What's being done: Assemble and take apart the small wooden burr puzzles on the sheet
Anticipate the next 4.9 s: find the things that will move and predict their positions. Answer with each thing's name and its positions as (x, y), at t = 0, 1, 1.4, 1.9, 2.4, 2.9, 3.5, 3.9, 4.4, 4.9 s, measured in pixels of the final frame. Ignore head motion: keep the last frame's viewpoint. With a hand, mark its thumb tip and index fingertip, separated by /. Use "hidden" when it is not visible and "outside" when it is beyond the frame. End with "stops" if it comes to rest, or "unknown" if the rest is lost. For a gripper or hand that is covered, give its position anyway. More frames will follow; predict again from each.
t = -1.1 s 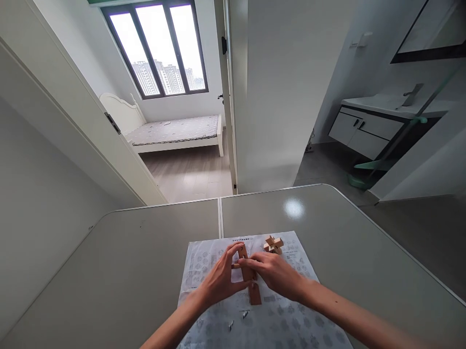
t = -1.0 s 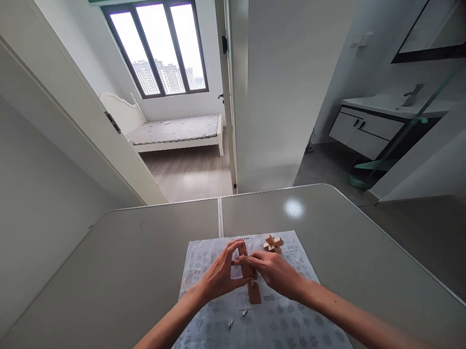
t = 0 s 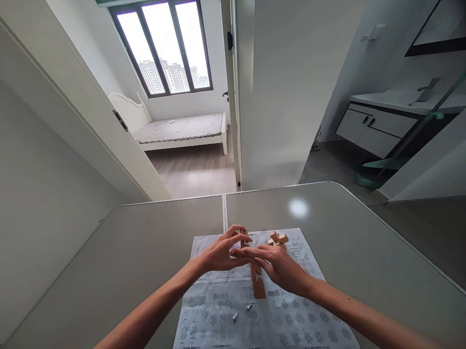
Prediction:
brown notched wooden slat: (245, 242) (235, 257) (244, 276) (241, 274) (250, 288) (243, 280) (207, 262) (203, 265) (196, 267) (196, 267)
brown wooden slat with side cutout: (258, 282) (258, 282) (258, 282) (258, 282) (254, 287) (246, 278) (209, 258) (206, 259) (204, 262) (204, 262)
brown wooden slat with closed slot: (242, 253) (262, 260) (270, 268) (266, 275) (260, 284) (251, 274) (213, 252) stops
left hand: (250, 262)/(252, 243) (237, 256)/(232, 267) (244, 273)/(238, 289) (242, 272)/(235, 289) (262, 298)/(260, 264) (254, 285)/(252, 259) (219, 256)/(210, 244) (215, 255)/(204, 245) (203, 255)/(202, 246) (200, 256)/(198, 249)
right hand: (258, 258)/(239, 253) (269, 263)/(268, 269) (277, 274)/(276, 270) (273, 275)/(269, 276) (272, 281)/(260, 275) (273, 280)/(266, 281) (273, 283)/(268, 287) stops

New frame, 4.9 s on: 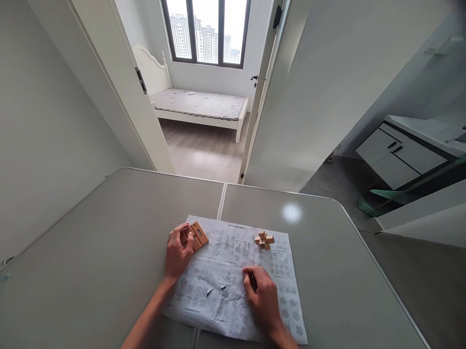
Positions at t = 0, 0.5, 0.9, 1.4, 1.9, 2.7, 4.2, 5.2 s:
pale wooden burr puzzle: (264, 240) (264, 240) (262, 237) (241, 236) (228, 245) (234, 251) (240, 246) (245, 246)
left hand: (191, 232)/(190, 225) (191, 232)/(189, 226) (191, 232)/(190, 226) (215, 242)/(218, 231) (229, 250)/(236, 236) (236, 262)/(243, 239) (244, 257)/(242, 232) (246, 261)/(242, 243)
right hand: (246, 272)/(242, 276) (263, 247)/(253, 254) (261, 237)/(255, 246) (237, 242)/(235, 254) (226, 253)/(227, 263) (232, 256)/(234, 273) (244, 247)/(240, 239) (253, 238)/(249, 240)

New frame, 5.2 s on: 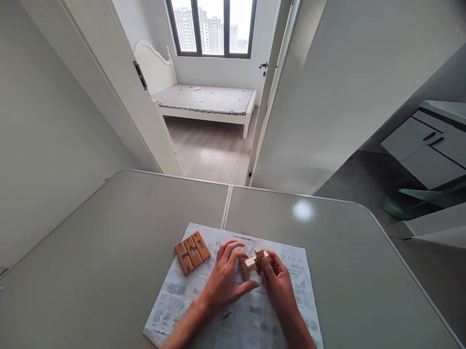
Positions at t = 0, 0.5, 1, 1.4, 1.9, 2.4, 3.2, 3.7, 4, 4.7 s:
pale wooden burr puzzle: (253, 263) (246, 257) (247, 258) (248, 261) (245, 258) (243, 258) (246, 269) (248, 266) stops
left hand: (254, 284)/(249, 261) (241, 258)/(243, 259) (243, 260)/(246, 260) (244, 260)/(247, 260) (242, 257)/(245, 258) (233, 258)/(229, 265) (255, 297)/(250, 244) (253, 286)/(257, 251) (249, 282)/(255, 252) (251, 279)/(251, 256)
right hand: (263, 257)/(258, 257) (255, 260)/(250, 260) (257, 261)/(249, 263) (260, 262)/(250, 263) (256, 263)/(248, 270) (258, 261)/(257, 267) (256, 264)/(256, 275) (258, 262)/(259, 276) (257, 263)/(254, 265) (257, 263)/(254, 272)

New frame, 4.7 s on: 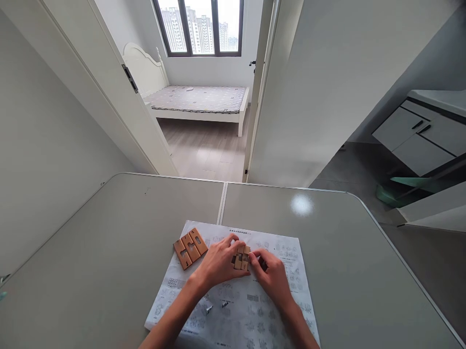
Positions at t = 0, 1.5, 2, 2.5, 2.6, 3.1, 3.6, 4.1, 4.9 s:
pale wooden burr puzzle: (242, 258) (207, 233) stops
left hand: (247, 271)/(246, 249) (180, 218)/(180, 219) stops

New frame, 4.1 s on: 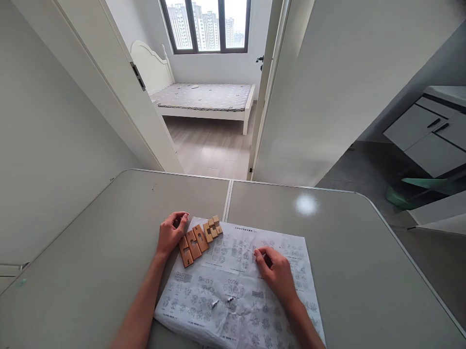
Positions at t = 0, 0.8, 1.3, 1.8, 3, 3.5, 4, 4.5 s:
left hand: (187, 216)/(188, 217) (187, 216)/(188, 217) (187, 216)/(188, 217) (187, 216)/(188, 217) (203, 254)/(190, 232) (203, 252)/(190, 232) (203, 256)/(192, 236) (203, 257)/(192, 237)

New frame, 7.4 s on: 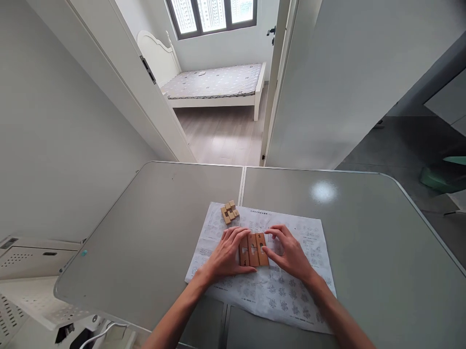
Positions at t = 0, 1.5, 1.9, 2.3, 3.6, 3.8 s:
brown notched wooden slat: (244, 251) (256, 242) (258, 241) (259, 243) (255, 243) (255, 243)
brown wooden slat with closed slot: (262, 249) (271, 237) (271, 234) (270, 236) (265, 239) (265, 239)
left hand: (255, 272)/(253, 232) (249, 242)/(255, 253) (252, 244)/(259, 250) (250, 244)/(253, 250) stops
right hand: (265, 247)/(265, 235) (281, 247)/(268, 227) (279, 246)/(267, 226) (278, 249)/(266, 226) (271, 256)/(263, 228) (270, 257)/(263, 227)

